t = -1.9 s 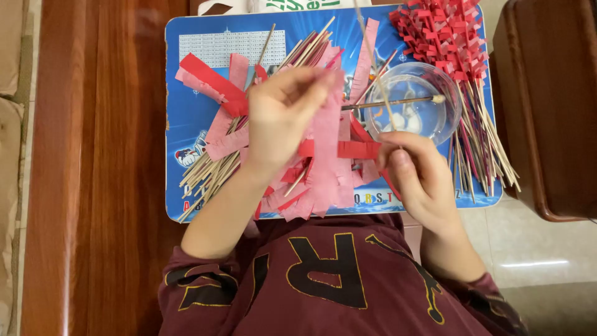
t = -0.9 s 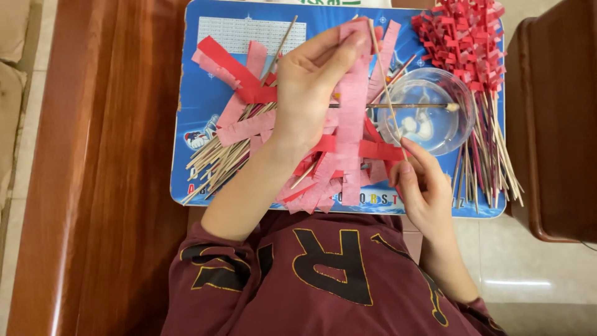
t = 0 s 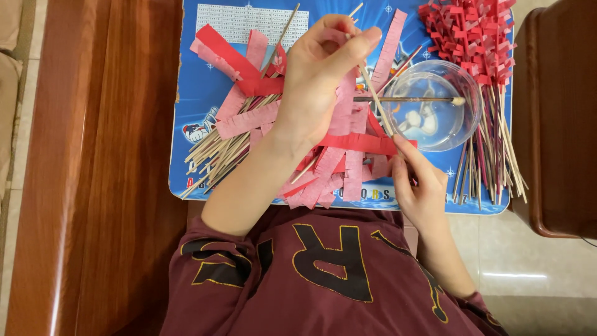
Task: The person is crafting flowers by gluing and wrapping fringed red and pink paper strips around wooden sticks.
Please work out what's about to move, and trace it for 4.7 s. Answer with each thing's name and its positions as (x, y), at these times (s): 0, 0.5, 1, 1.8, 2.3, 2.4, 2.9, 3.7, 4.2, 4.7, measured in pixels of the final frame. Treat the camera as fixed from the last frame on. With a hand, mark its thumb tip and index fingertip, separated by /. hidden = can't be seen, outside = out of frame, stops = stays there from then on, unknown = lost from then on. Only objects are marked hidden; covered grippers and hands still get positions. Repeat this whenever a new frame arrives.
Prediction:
thin wooden stick: (377, 101) (391, 98) (389, 98) (388, 90) (375, 96) (375, 103) (357, 102) (360, 108) (350, 103) (351, 104)
fringed red and pink paper strip: (343, 101) (342, 90) (340, 102) (348, 105) (333, 107) (334, 107) (339, 50) (347, 61) (346, 66) (345, 69)
left hand: (369, 41)/(357, 35) (365, 45)/(369, 27) (358, 44)/(362, 31) (354, 46)/(351, 15) (357, 50)/(335, 4) (356, 50)/(332, 1) (333, 52)/(326, 41) (332, 65)/(326, 51) (331, 72)/(324, 49) (334, 79)/(329, 59)
right hand: (397, 159)/(401, 136) (400, 159)/(399, 143) (409, 156)/(409, 142) (406, 154)/(410, 143) (407, 155)/(409, 143) (404, 157)/(406, 144) (390, 164)/(395, 146) (394, 162)/(396, 151) (394, 159)/(395, 148) (390, 160)/(395, 147)

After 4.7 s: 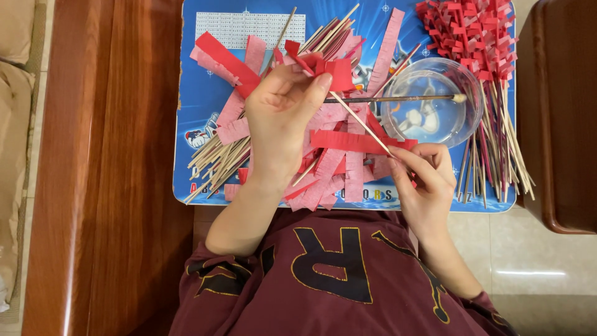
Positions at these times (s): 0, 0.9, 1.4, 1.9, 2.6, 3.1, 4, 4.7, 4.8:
thin wooden stick: (346, 107) (346, 111) (346, 114) (349, 114) (348, 116) (349, 119) stops
fringed red and pink paper strip: (336, 73) (340, 83) (352, 93) (353, 94) (351, 101) (350, 101) (353, 109) (363, 117) (365, 116)
left hand: (325, 84)/(319, 64) (327, 92)/(328, 80) (330, 98)/(332, 83) (336, 103)/(340, 93) (339, 107)/(343, 97) (345, 111)/(349, 98) (350, 121)/(356, 107) (359, 130)/(363, 124) (361, 130)/(364, 125)
right hand: (389, 162)/(394, 148) (392, 164)/(396, 153) (389, 164)/(396, 157) (395, 162)/(401, 156) (390, 165)/(397, 157) (387, 166)/(398, 162) (393, 163)/(400, 155) stops

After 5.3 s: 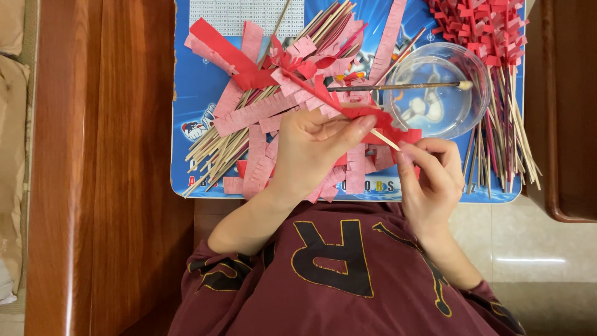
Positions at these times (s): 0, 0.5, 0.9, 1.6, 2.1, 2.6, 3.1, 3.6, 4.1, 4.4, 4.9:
thin wooden stick: (352, 116) (360, 108) (356, 96) (388, 101) (370, 100) (382, 95) (377, 92) (397, 81) stops
fringed red and pink paper strip: (350, 110) (347, 98) (343, 81) (379, 81) (359, 82) (368, 83) (362, 74) (360, 60) (359, 69) (369, 69) (370, 73)
left hand: (363, 127)/(371, 109) (339, 128)/(342, 87) (287, 64)/(284, 14) (317, 71)/(328, 40) (342, 76)/(343, 40) (359, 98)/(360, 65) (351, 94)/(352, 61) (329, 94)/(318, 35) (359, 21)/(372, 10) (368, 29)/(374, 33) (375, 27)/(381, 9)
right hand: (397, 153)/(403, 143) (402, 153)/(410, 144) (402, 154)/(401, 146) (392, 160)/(396, 157) (393, 158)/(401, 148) (397, 154)/(397, 142) (403, 151)/(395, 147) (406, 153)/(405, 146) stops

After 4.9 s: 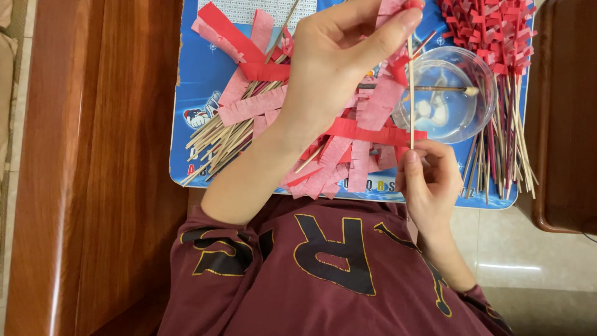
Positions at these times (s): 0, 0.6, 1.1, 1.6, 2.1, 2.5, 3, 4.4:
thin wooden stick: (411, 84) (414, 85) (414, 83) (417, 80) (416, 81) (415, 82) (410, 82) (398, 85)
left hand: (405, 25)/(411, 7) (404, 30)/(409, 15) (397, 22)/(412, 14) (406, 36)/(408, 16) (408, 47)/(408, 7) (403, 49)/(406, 16) (405, 44)/(416, 12) (396, 56)/(393, 42)

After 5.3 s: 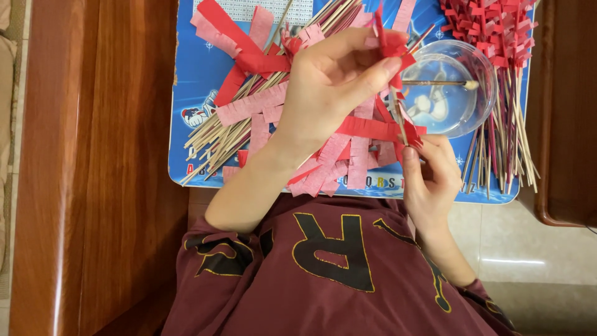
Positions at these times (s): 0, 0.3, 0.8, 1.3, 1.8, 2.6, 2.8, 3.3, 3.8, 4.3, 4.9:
thin wooden stick: (393, 89) (394, 89) (399, 89) (400, 92) (410, 121) (403, 126) (402, 128) (400, 131) (400, 136) (400, 142) (356, 91)
fringed red and pink paper strip: (396, 61) (396, 73) (398, 80) (397, 81) (412, 103) (408, 106) (406, 108) (403, 109) (407, 104) (415, 115) (348, 60)
left hand: (392, 69)/(396, 53) (394, 74)/(395, 63) (400, 81)/(383, 46) (397, 87)/(397, 75) (413, 116)/(415, 108) (408, 110)/(405, 100) (407, 112)/(398, 107) (406, 109)/(394, 104) (411, 115)/(390, 114) (413, 126)/(391, 122) (344, 73)/(339, 70)
right hand: (408, 147)/(407, 137) (407, 145)/(409, 138) (406, 144)/(413, 136) (410, 146)/(407, 136) (403, 148)/(420, 148) (410, 143)/(433, 137) (412, 144)/(427, 143) (422, 142)/(441, 146) (410, 147)/(435, 113) (419, 140)/(449, 120) (403, 165)/(386, 166)

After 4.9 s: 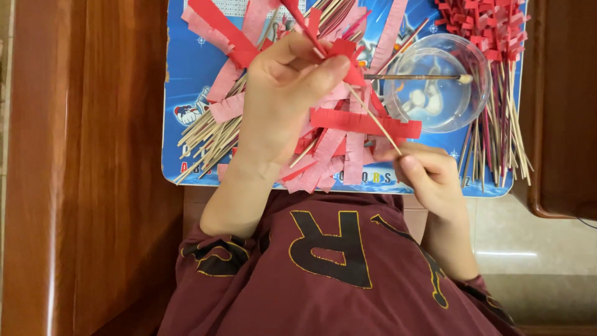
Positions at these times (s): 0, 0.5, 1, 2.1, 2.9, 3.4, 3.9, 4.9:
thin wooden stick: (350, 86) (349, 83) (352, 88) (357, 84) (356, 84) (360, 83) (367, 84) (377, 83)
fringed red and pink paper strip: (341, 54) (340, 46) (345, 57) (361, 71) (364, 72) (369, 68) (371, 69) (367, 52)
left hand: (337, 68)/(332, 64) (341, 64)/(338, 49) (346, 72)/(347, 58) (361, 82)/(358, 49) (364, 84)/(362, 50) (366, 81)/(366, 66) (367, 83)/(372, 74) (369, 86)/(375, 78)
right hand: (398, 160)/(382, 162) (378, 154)/(375, 137) (386, 147)/(387, 133) (391, 139)/(397, 125) (387, 140)/(396, 129) (391, 141)/(395, 133) (390, 139)/(402, 130) (395, 136)/(399, 131)

